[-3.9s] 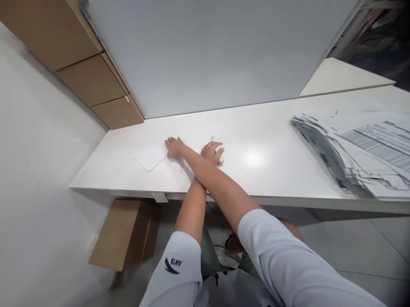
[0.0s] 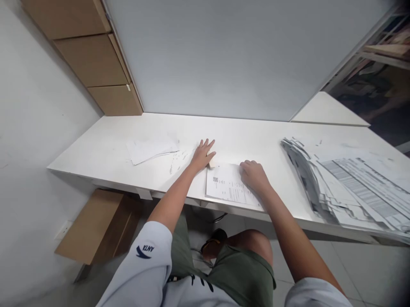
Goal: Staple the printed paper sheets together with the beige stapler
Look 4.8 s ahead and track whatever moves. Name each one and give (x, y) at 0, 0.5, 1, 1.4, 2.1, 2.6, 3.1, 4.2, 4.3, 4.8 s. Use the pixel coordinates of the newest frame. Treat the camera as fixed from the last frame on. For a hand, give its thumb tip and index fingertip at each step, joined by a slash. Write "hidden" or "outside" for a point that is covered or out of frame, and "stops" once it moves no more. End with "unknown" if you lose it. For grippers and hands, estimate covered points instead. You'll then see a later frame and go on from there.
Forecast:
paper sheets with a QR code: (233, 185) (227, 178) (229, 183) (228, 185) (297, 164) (320, 165) (360, 166) stops
plain white paper sheets: (152, 148) (152, 148) (152, 148) (152, 148) (152, 148) (152, 148) (152, 148) (255, 172) (252, 184) (234, 184)
left hand: (215, 153)/(217, 142) (211, 144)/(216, 144) (211, 149)/(215, 150) (210, 150)/(214, 152) (215, 147)/(219, 148) (218, 152)/(220, 151) (217, 153)/(220, 153) (216, 153)/(217, 152) (215, 152)/(217, 151) (215, 149)/(217, 149)
right hand: (247, 171)/(241, 171) (246, 167)/(240, 165) (246, 170)/(239, 170) (245, 170)/(238, 170) (335, 180)/(334, 169) unknown

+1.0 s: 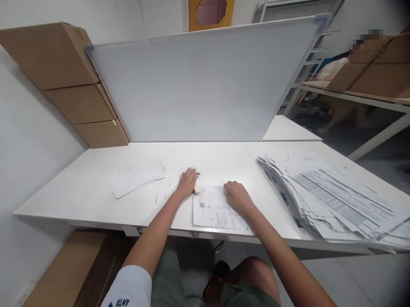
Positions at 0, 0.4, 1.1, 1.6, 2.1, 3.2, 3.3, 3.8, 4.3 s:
paper sheets with a QR code: (219, 208) (218, 210) (276, 180) (293, 180) (321, 181) stops
plain white paper sheets: (136, 179) (136, 179) (136, 179) (136, 179) (136, 179) (237, 196) (238, 208) (221, 210) (226, 211)
right hand: (232, 192)/(226, 193) (231, 193)/(224, 193) (308, 195)/(304, 184) unknown

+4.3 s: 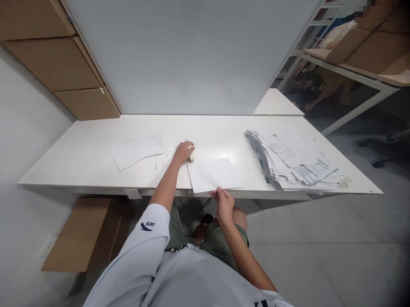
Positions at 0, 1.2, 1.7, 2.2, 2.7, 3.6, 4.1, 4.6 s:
right hand: (218, 186)/(215, 192) (191, 150)/(189, 143) (172, 142)/(175, 147) (173, 143)/(177, 151) (174, 144)/(176, 150) (175, 146)/(176, 148) (176, 145)/(177, 140) (188, 153)/(184, 148)

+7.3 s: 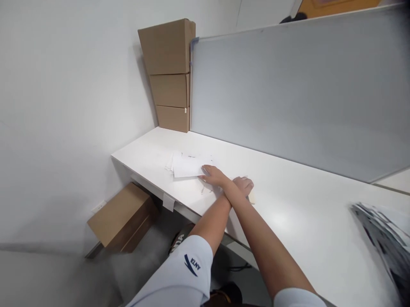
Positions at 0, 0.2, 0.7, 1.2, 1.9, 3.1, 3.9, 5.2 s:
white paper sheets with blank back: (190, 166) (191, 164) (190, 165) (191, 165) (193, 163) (199, 153) (279, 242) (274, 224)
left hand: (253, 193)/(253, 189) (252, 191)/(253, 189) (251, 197)/(253, 190) (251, 196)/(252, 190) (251, 195)/(252, 190) (254, 192)/(255, 190) (256, 179)/(261, 182) (256, 181)/(259, 184)
right hand: (200, 176)/(201, 166) (201, 172)/(201, 168) (203, 172)/(201, 168) (204, 172)/(201, 168) (205, 172)/(202, 167) (213, 165)/(214, 171) (268, 256)/(261, 265) (284, 258)/(280, 269)

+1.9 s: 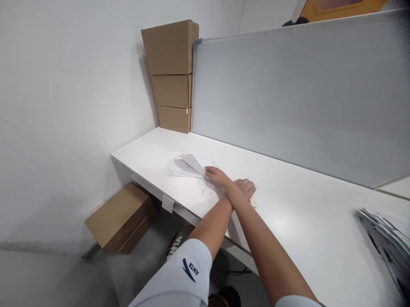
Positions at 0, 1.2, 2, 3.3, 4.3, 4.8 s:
white paper sheets with blank back: (193, 165) (200, 154) (281, 248) (276, 228) stops
left hand: (253, 198)/(254, 193) (255, 195)/(256, 193) (258, 181)/(262, 185) (258, 184)/(261, 187) (256, 184)/(256, 168) (255, 183)/(256, 169)
right hand: (206, 173)/(203, 169) (214, 167)/(215, 173) (270, 262)/(263, 271) (287, 264)/(282, 276) (253, 171)/(253, 167) (260, 174)/(253, 170)

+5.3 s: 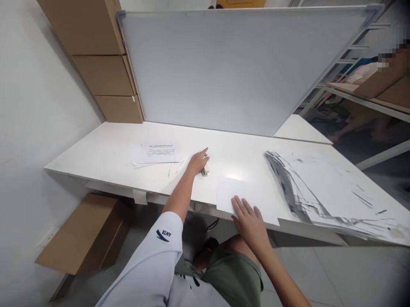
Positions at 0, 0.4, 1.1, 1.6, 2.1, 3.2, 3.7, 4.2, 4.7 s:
white paper sheets with blank back: (245, 200) outside (312, 166) stops
paper sheets with heading and text: (159, 153) (159, 153) (159, 153) (163, 151) (225, 183) (227, 183) (227, 180) stops
left hand: (208, 157)/(208, 148) (207, 153)/(208, 146) (208, 156)/(210, 155) (210, 159)/(212, 157) (209, 157)/(210, 155) (210, 153)/(213, 152) stops
right hand: (236, 214)/(229, 201) outside (172, 161)/(171, 148) (170, 157)/(166, 154) (242, 203)/(233, 192) (236, 204)/(231, 191) (234, 202)/(232, 189) (208, 180)/(210, 167) (201, 181)/(208, 167)

